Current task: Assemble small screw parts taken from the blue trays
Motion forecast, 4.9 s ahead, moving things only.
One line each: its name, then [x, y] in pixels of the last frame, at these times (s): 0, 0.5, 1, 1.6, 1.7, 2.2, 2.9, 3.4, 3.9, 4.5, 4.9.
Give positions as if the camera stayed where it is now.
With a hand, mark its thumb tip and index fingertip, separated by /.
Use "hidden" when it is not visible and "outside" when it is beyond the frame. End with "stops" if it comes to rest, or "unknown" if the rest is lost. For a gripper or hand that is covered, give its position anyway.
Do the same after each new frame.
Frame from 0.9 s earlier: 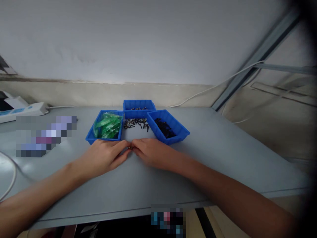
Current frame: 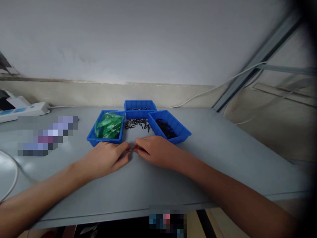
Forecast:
left hand: [128, 154]/[124, 155] [128, 153]/[124, 154] [129, 153]/[123, 158] [128, 156]/[123, 159] [128, 156]/[124, 159] [129, 156]/[126, 154] [130, 156]/[131, 152] [129, 157]/[123, 159] [128, 156]/[124, 158] [130, 154]/[127, 154] [130, 156]/[130, 151]
right hand: [137, 150]/[140, 152] [135, 149]/[139, 152] [140, 153]/[139, 156] [138, 153]/[138, 156] [137, 153]/[138, 156] [134, 153]/[138, 154] [137, 154]/[136, 155] [132, 155]/[137, 156] [136, 155]/[139, 156] stops

